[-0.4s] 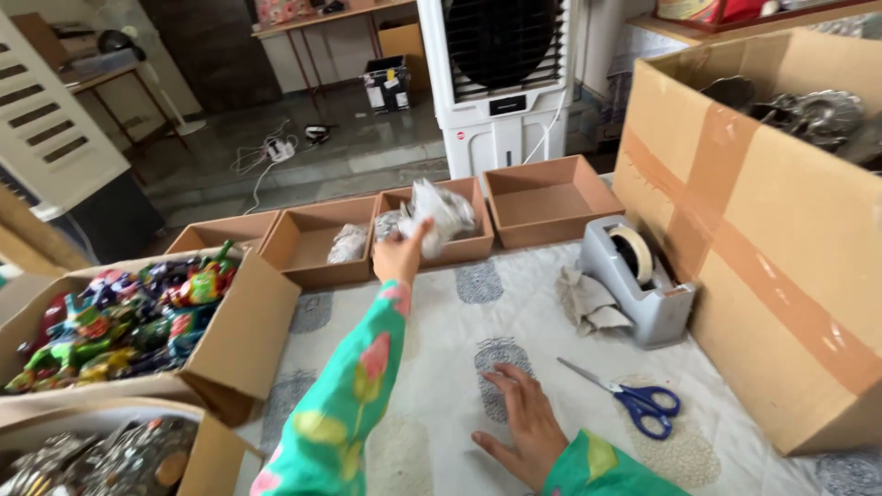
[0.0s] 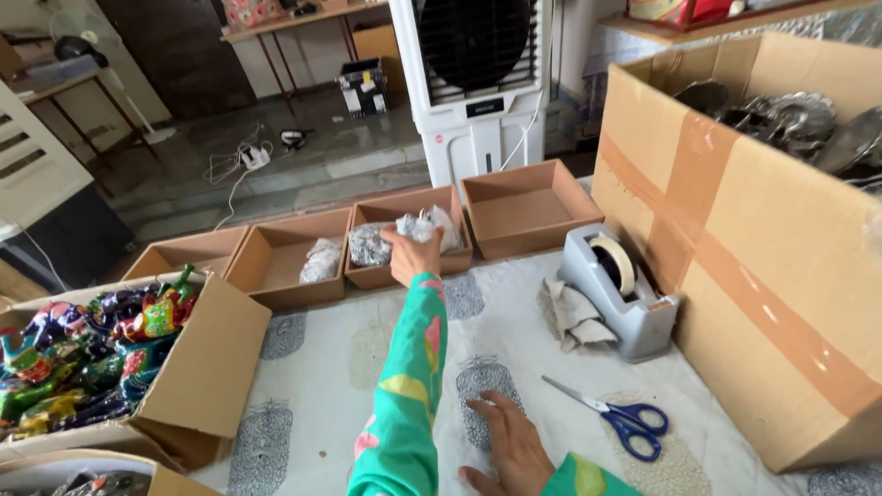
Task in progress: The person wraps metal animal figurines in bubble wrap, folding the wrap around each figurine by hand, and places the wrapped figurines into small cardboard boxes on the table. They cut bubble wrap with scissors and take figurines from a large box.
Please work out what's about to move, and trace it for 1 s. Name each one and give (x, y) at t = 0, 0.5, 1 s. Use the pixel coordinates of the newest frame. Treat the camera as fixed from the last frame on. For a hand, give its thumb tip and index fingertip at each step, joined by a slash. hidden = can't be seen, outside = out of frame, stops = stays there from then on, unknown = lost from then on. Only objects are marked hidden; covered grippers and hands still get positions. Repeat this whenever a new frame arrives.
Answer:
left hand: (436, 229)/(385, 232) (449, 246)/(429, 220) (466, 243)/(437, 211)
right hand: (468, 471)/(478, 401) (474, 486)/(484, 417) outside/(483, 437)

